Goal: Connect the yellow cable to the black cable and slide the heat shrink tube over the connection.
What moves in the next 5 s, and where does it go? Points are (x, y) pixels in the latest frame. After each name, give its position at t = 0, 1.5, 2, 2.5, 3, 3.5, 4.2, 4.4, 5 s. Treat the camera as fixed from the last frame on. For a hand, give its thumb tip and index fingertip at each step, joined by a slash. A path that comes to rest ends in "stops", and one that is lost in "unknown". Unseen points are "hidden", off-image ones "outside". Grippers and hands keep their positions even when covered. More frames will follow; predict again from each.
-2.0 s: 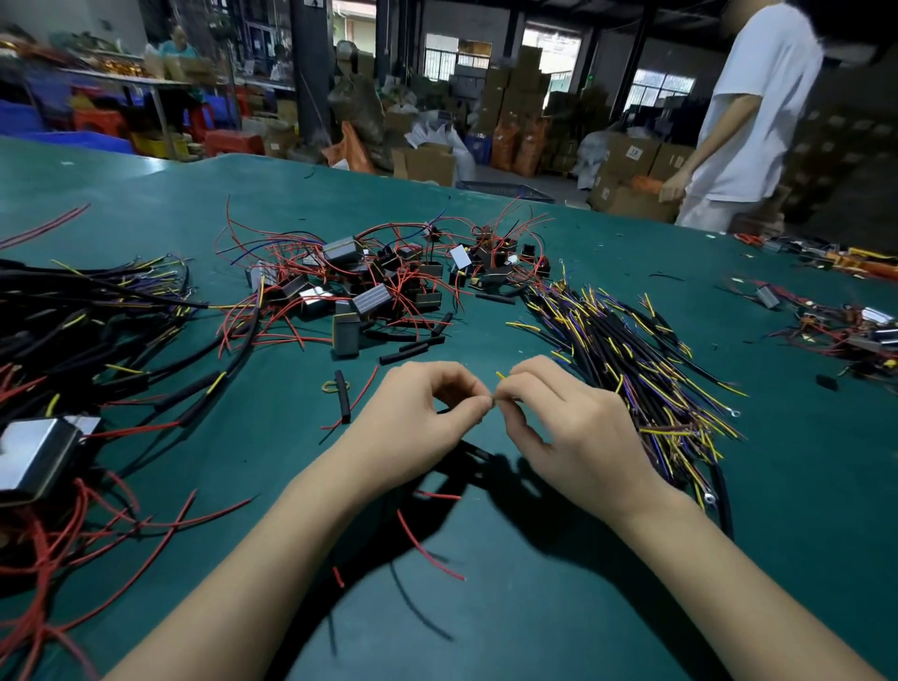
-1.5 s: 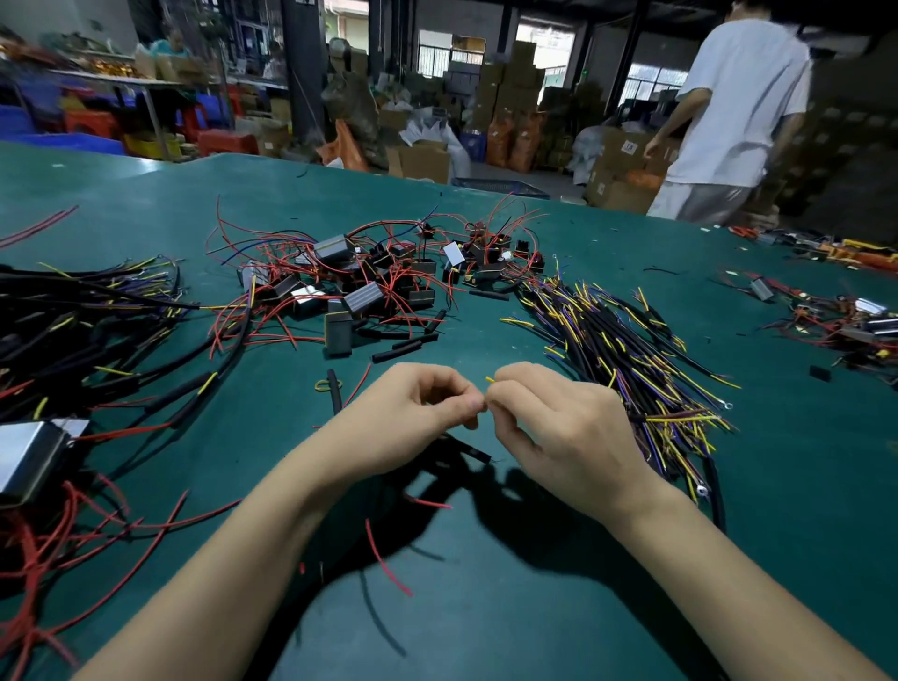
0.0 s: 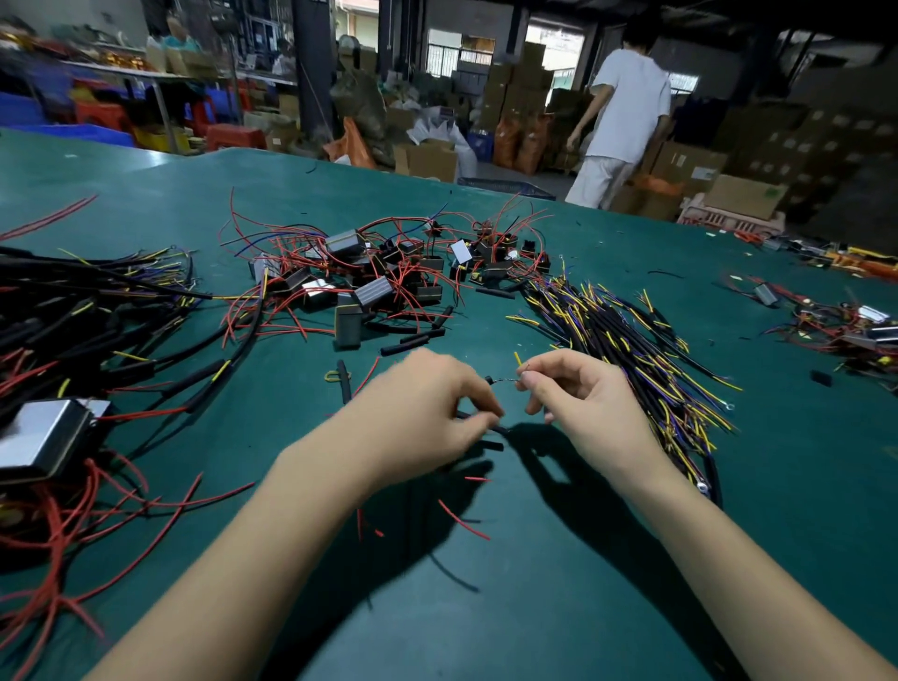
metal module pair with red leads: (400, 484) (411, 493) (435, 476) (458, 443) (463, 453) (450, 457) (428, 470) hidden hidden
black cable with yellow and purple wires: (525, 372) (531, 360) (539, 350) (527, 357) (516, 364) (515, 371) (540, 383) stops
black heat shrink tube: (487, 445) hidden (476, 379) hidden hidden hidden (473, 394) stops
left hand: (499, 410)/(510, 410) (513, 370)/(500, 374) (517, 363)/(517, 362) (495, 350)/(504, 356) (508, 364)/(510, 367) (497, 368)/(506, 385) (506, 392)/(498, 365) (500, 380)/(486, 381) (498, 390)/(499, 381)
right hand: (523, 375)/(515, 376) (521, 358)/(523, 371) (530, 344)/(529, 356) (523, 360)/(511, 355) (507, 369)/(501, 368) (510, 375)/(504, 378) (507, 382)/(508, 387) (507, 380)/(511, 385) (506, 387)/(506, 389)

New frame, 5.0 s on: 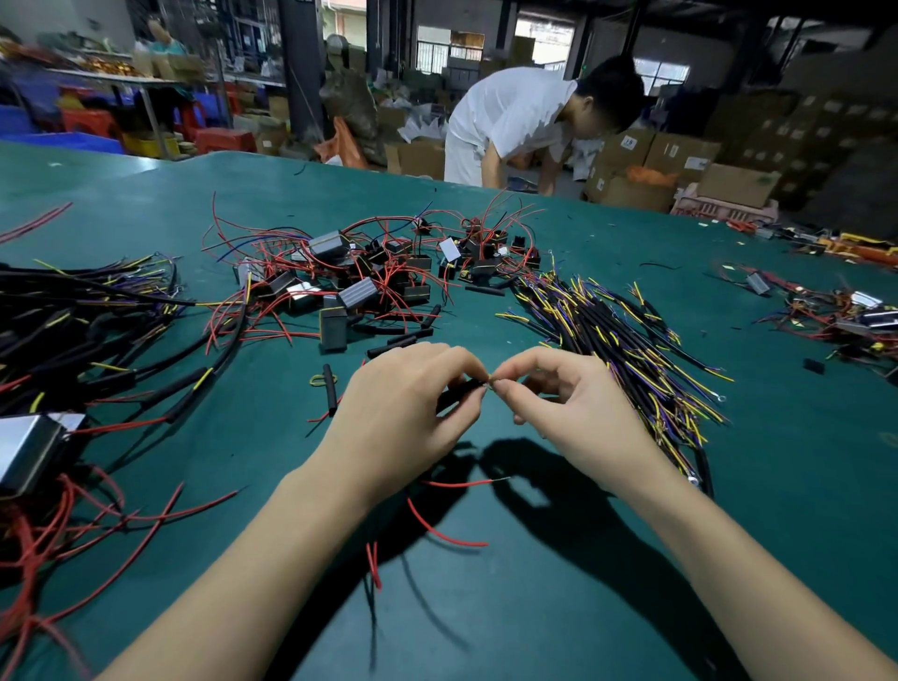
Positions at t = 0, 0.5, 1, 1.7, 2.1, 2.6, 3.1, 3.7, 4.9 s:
metal module pair with red leads: hidden hidden hidden hidden hidden (465, 435) hidden hidden (402, 460)
black cable with yellow and purple wires: (522, 382) (519, 387) (534, 420) (490, 397) (511, 407) (483, 410) (495, 421) (496, 408) (481, 380)
black heat shrink tube: (457, 393) (449, 396) hidden hidden hidden hidden hidden hidden (458, 413)
left hand: (484, 390)/(485, 381) (479, 386)/(482, 386) (485, 396)/(492, 399) (481, 375)/(480, 380) (481, 391)/(477, 391) (470, 396)/(478, 404) (482, 399)/(482, 397) (479, 401)/(476, 402) (473, 385)/(475, 403)
right hand: (493, 387)/(492, 389) (492, 393)/(488, 395) (499, 386)/(489, 410) (519, 411)/(510, 400) (484, 400)/(486, 403) (479, 393)/(483, 394) (486, 402)/(478, 418) (484, 404)/(491, 415) (491, 385)/(497, 402)

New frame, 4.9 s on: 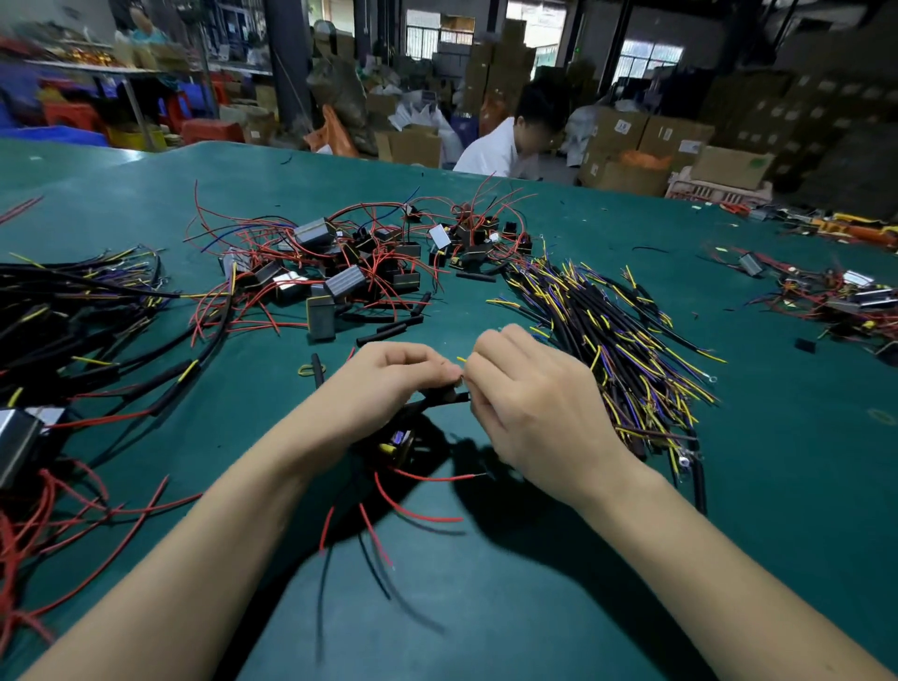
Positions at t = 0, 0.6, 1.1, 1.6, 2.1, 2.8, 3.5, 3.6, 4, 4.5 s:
black cable with yellow and purple wires: (469, 365) (510, 383) (485, 375) (504, 380) (503, 379) (513, 385) (541, 401) (542, 396) (526, 392) (545, 392)
left hand: (460, 370)/(463, 388) (473, 380)/(469, 384) (462, 376)/(465, 395) (463, 393)/(459, 379) (474, 393)/(460, 393) (474, 383)/(474, 374) (490, 404)/(497, 398) (490, 400)/(493, 387) (482, 397)/(480, 380) (441, 361)/(439, 379)
right hand: (478, 370)/(484, 387) (479, 374)/(481, 391) (471, 373)/(474, 382) (481, 379)/(484, 384) (479, 378)/(480, 384) (495, 386)/(488, 355) (501, 400)/(498, 380) (501, 393)/(497, 375) (506, 386)/(504, 403) (510, 398)/(510, 400)

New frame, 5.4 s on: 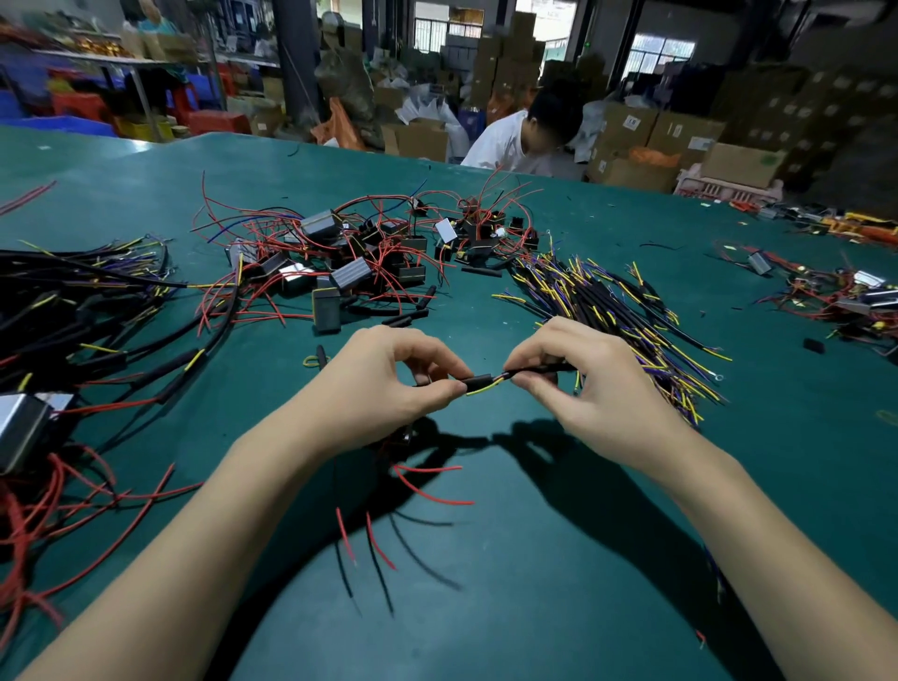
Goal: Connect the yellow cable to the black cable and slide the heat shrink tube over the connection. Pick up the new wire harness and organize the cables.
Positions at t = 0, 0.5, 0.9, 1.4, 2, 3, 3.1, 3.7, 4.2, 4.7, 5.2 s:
metal module pair with red leads: (397, 442) (396, 443) (395, 443) (394, 443) (387, 449) (407, 382) (395, 363) hidden hidden (122, 410) (203, 435)
black cable with yellow and purple wires: (540, 368) (538, 373) (528, 379) (528, 371) (527, 369) (516, 296) (504, 254) (198, 229) (209, 265) (219, 299) (219, 313)
black heat shrink tube: (474, 383) (470, 377) (455, 383) (458, 377) (449, 368) (440, 325) (431, 292) (122, 289) (148, 319) (170, 345) (189, 368)
left hand: (464, 385)/(472, 385) (482, 382)/(485, 379) (484, 385)/(488, 378) (455, 386)/(460, 378) (477, 375)/(474, 378) (457, 406)/(436, 327) (425, 385)/(418, 326) (95, 382)/(92, 293) (158, 382)/(173, 364) (236, 381)/(243, 355) (412, 291)/(392, 341)
right hand: (513, 376)/(506, 373) (511, 378)/(507, 376) (499, 385)/(490, 378) (505, 371)/(481, 353) (498, 371)/(503, 373) (479, 293)/(479, 287) (475, 253)/(472, 249) (162, 236)/(152, 241) (199, 343)/(194, 351) (276, 315)/(227, 299) (519, 258)/(499, 233)

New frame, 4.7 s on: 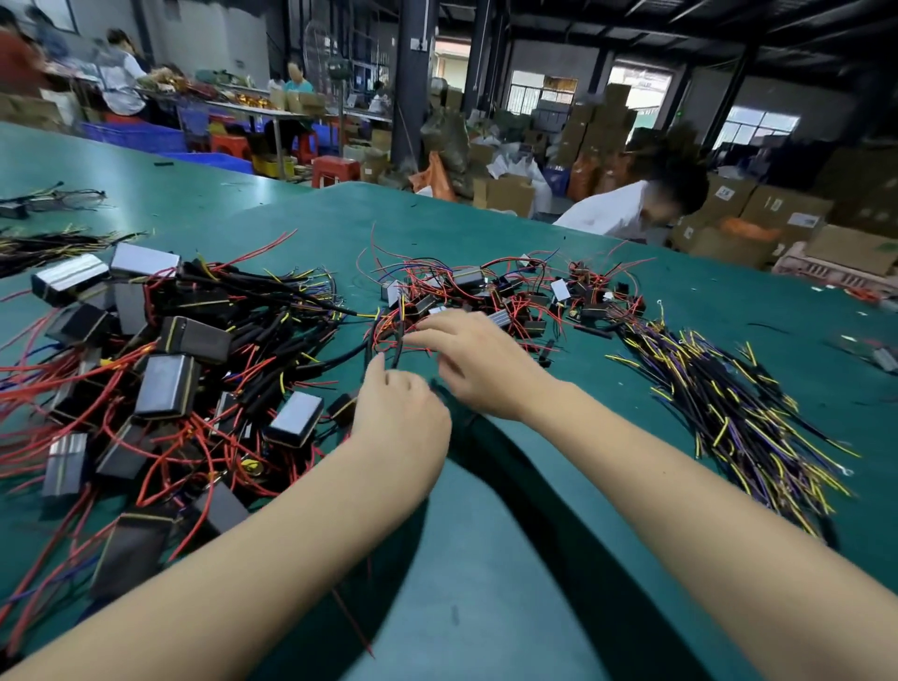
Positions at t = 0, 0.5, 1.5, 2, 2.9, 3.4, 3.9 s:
metal module pair with red leads: (342, 410) (393, 441) stops
black heat shrink tube: (370, 365) (375, 385) stops
metal module with red and purple leads: hidden hidden (514, 281) (494, 236) (551, 384) (574, 414) (598, 445)
left hand: (421, 401)/(418, 380) (564, 347)/(547, 388) (527, 361)/(505, 393) (528, 363)/(503, 393) (630, 408)/(633, 396) (628, 401)/(641, 402) (601, 392)/(612, 399)
right hand: (446, 352)/(408, 333) (662, 331)/(645, 307) (545, 261)/(522, 245) (551, 195)/(539, 191) (662, 372)/(641, 374) (639, 399)/(640, 373) (654, 393)/(654, 375)

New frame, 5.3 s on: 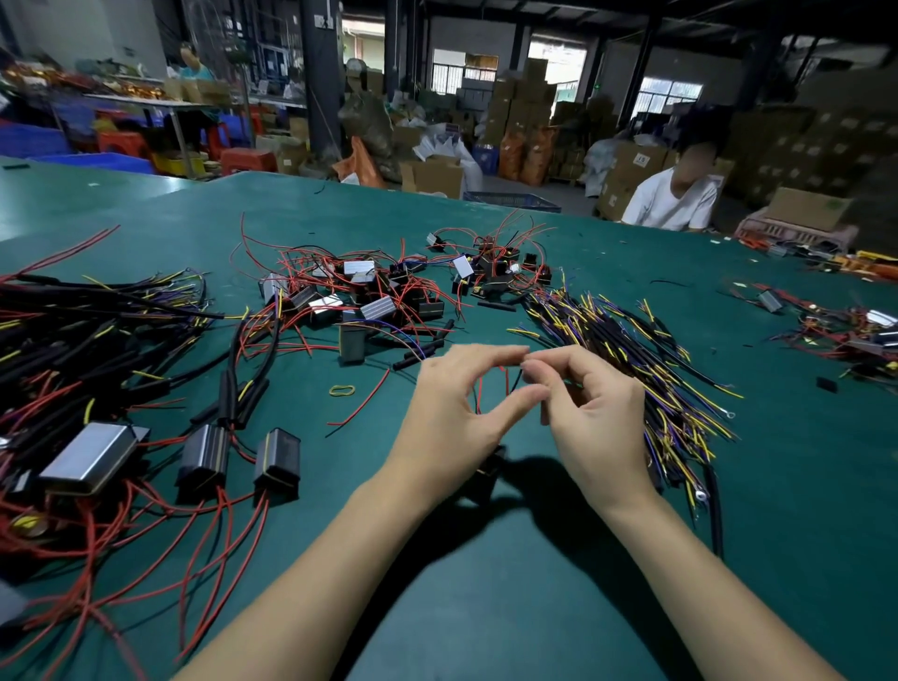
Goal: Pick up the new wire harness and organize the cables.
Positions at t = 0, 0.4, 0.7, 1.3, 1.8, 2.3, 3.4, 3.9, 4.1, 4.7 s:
metal module with red and purple leads: (490, 461) (478, 458) (454, 456) hidden hidden (416, 392) stops
black heat shrink tube: (414, 359) (414, 359) (414, 359) (414, 359) (414, 359) (414, 359) (560, 359) (572, 355) (574, 355) (562, 367)
left hand: (542, 388)/(529, 347) (504, 372)/(513, 376) (489, 370)/(494, 379) (491, 384)/(502, 397) (520, 395)/(527, 389) (512, 397)/(517, 410) (511, 385)/(517, 390) (515, 389)/(521, 392) (515, 389)/(522, 390) (519, 395)/(526, 389)
right hand: (531, 361)/(522, 367) (519, 364)/(516, 380) (527, 365)/(519, 359) (495, 385)/(498, 348) (520, 369)/(522, 380) (442, 285)/(441, 295) (573, 346)/(578, 347) (586, 340)/(593, 346) (588, 339)/(601, 348) (574, 344)/(593, 358)

